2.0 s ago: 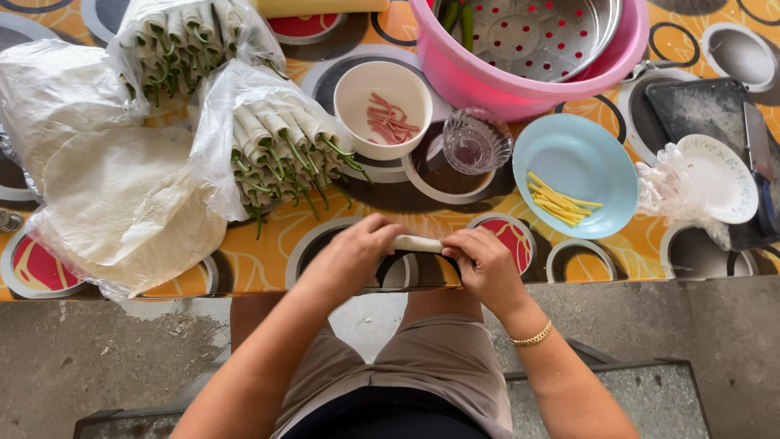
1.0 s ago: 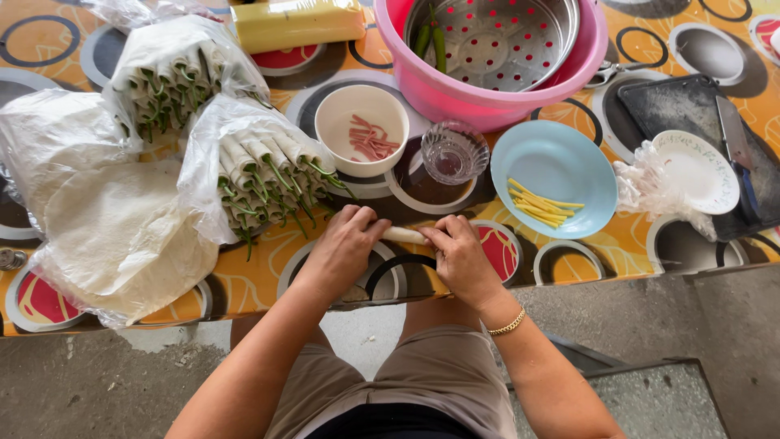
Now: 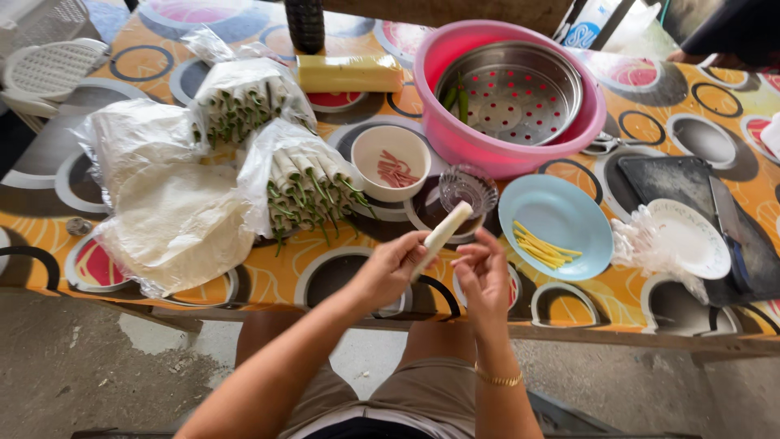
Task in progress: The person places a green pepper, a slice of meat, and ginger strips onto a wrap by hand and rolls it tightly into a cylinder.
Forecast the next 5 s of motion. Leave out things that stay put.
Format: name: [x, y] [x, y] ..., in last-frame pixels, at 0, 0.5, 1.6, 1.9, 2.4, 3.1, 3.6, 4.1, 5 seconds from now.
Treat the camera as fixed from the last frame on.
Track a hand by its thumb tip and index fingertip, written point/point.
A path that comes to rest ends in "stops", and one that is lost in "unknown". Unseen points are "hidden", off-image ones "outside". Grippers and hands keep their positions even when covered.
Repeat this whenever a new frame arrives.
finished white spring roll: [441, 235] [381, 232] hidden hidden hidden hidden hidden hidden hidden
thin round wrapper sheet: [177, 219] [177, 219] [177, 219] [200, 214] [197, 240] [375, 286] [389, 262] [409, 262] [410, 268]
left hand: [428, 250]/[438, 238] [374, 239]/[392, 225] [240, 156]/[240, 139] [211, 225]/[189, 203] [214, 285]/[233, 271] [326, 289]/[336, 263] [346, 258]/[339, 232] [370, 294]/[366, 258] [352, 274]/[351, 267]
right hand: [458, 264]/[480, 231] [393, 278]/[404, 259] [253, 172]/[250, 162] [279, 192]/[275, 182] [252, 288]/[248, 238] [427, 264]/[423, 253] [444, 259]/[451, 244] [452, 242]/[452, 222] [453, 250]/[467, 247]

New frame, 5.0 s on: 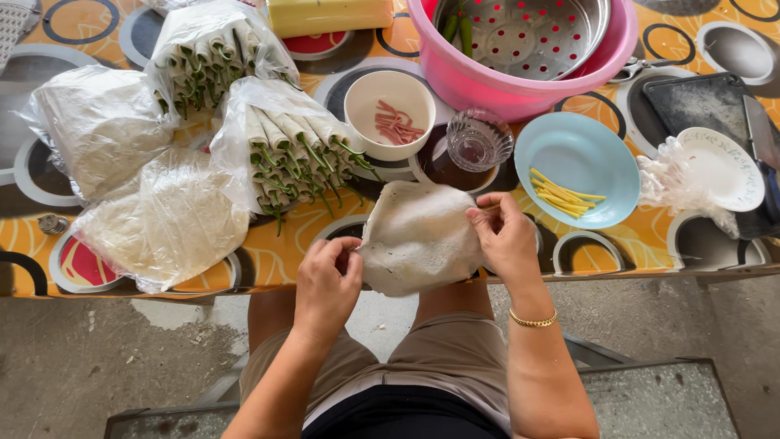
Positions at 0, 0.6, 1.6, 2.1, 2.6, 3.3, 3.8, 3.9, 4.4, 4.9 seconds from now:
long green pepper: [450, 27] [450, 27] [450, 27] [450, 27] [459, 56] [520, 19] [391, 238] [381, 240] [392, 239] [390, 238]
left hand: [359, 253]/[356, 245] [349, 237]/[343, 237] [370, 259]/[369, 230] [361, 261]/[369, 252] unknown
right hand: [467, 213]/[482, 207] [464, 220]/[479, 196] [490, 191]/[496, 182] [479, 42]/[475, 38] [452, 75]/[452, 64] [519, 58]/[505, 36] [406, 252]/[396, 237] [401, 253]/[390, 238] [410, 251]/[405, 231] [414, 246]/[427, 240]

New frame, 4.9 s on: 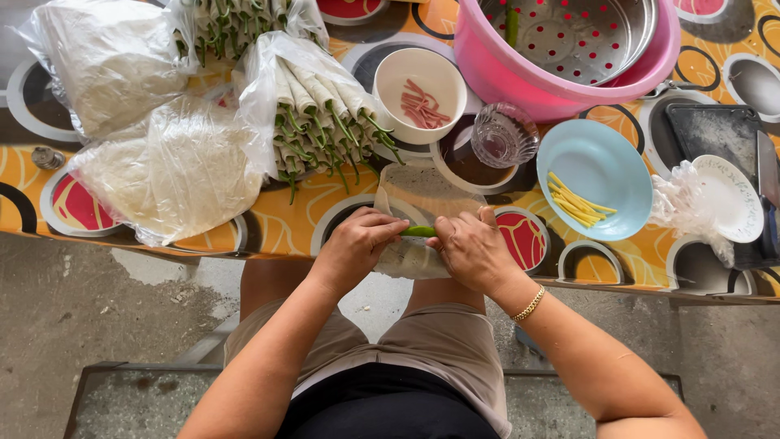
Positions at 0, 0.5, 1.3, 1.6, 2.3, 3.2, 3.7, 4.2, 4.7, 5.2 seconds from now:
pink meat strip: hidden hidden hidden hidden hidden hidden hidden [419, 86] [433, 89] [408, 220]
right hand: [431, 238]/[444, 234] [432, 243]/[444, 236] [459, 236]/[464, 235] [456, 242]/[464, 235] [460, 247]/[450, 233] [444, 242]/[444, 233] [445, 113]/[448, 112] [431, 100]/[424, 83] [436, 91]/[432, 79] [422, 215]/[409, 209]

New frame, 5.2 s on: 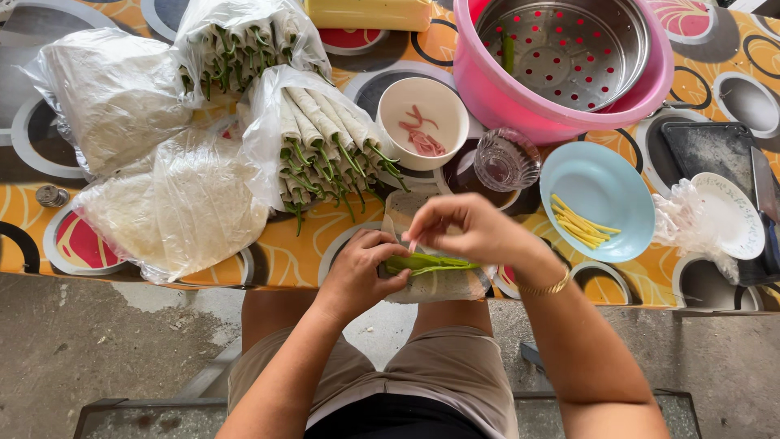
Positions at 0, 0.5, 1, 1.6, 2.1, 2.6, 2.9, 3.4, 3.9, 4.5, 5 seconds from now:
pink meat strip: [413, 245] [411, 264] stops
pink meat strip: hidden hidden hidden hidden [432, 124] [436, 228] [440, 261] [448, 261] [449, 267] stops
pink meat strip: hidden hidden hidden hidden hidden hidden hidden hidden hidden [422, 109] [438, 261]
right hand: [426, 239]/[414, 234] [425, 265]/[418, 259] [430, 260]/[422, 249] [440, 142]/[441, 135] [434, 130]/[438, 127] [449, 230]/[444, 215] [456, 269]/[452, 255] [473, 270]/[472, 255] [441, 122]/[431, 114] [434, 106]/[432, 101] [456, 253]/[450, 242]

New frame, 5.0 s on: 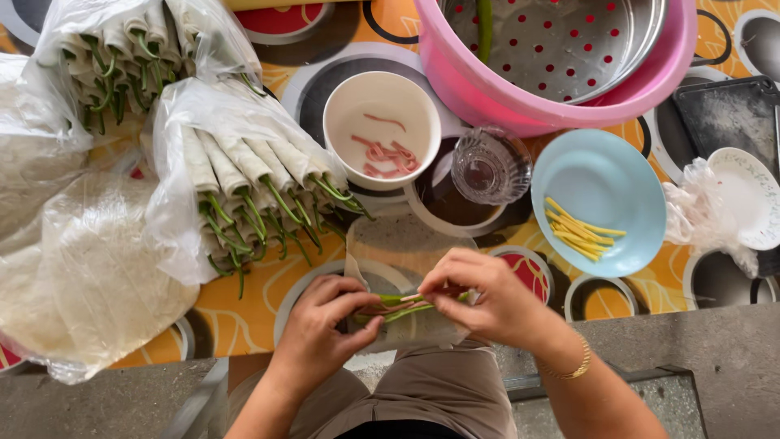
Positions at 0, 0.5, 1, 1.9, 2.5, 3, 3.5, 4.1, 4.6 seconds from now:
long green pepper: [403, 305] [401, 311] [404, 308] [406, 305] [408, 307] [406, 307] [390, 316] [367, 319] [380, 315]
pink meat strip: [413, 298] [421, 304] [442, 303] [453, 301] stops
yellow ginger strip: hidden hidden hidden [560, 217] [574, 205] [572, 206] [390, 311] [366, 315] [381, 313]
right hand: [432, 299]/[424, 287] [450, 321]/[437, 305] [467, 318]/[466, 303] [566, 224]/[557, 210] [577, 211]/[571, 203] [573, 217]/[566, 203] [401, 318]/[395, 308] [380, 322]/[375, 315] [405, 322]/[395, 310]

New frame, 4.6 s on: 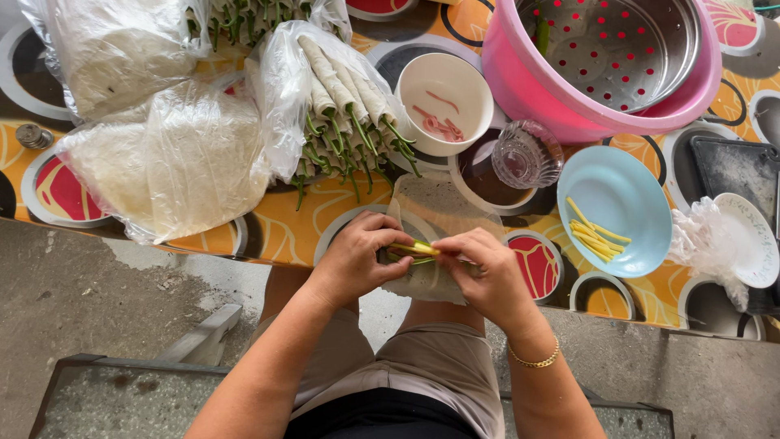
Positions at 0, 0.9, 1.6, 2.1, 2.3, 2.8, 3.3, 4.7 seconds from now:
long green pepper: [418, 254] [430, 251] stops
yellow ginger strip: [420, 249] [429, 248] [450, 251] [450, 251] [450, 251] [446, 251] [441, 251] [447, 250]
yellow ginger strip: hidden hidden hidden [608, 233] [564, 219] [488, 233] [409, 247] [414, 249]
right hand: [442, 258]/[436, 245] [469, 269]/[453, 248] [510, 259]/[510, 242] [594, 217]/[593, 215] [564, 226]/[560, 222] [418, 251]/[412, 240] [433, 271]/[424, 252] [470, 265]/[465, 245]

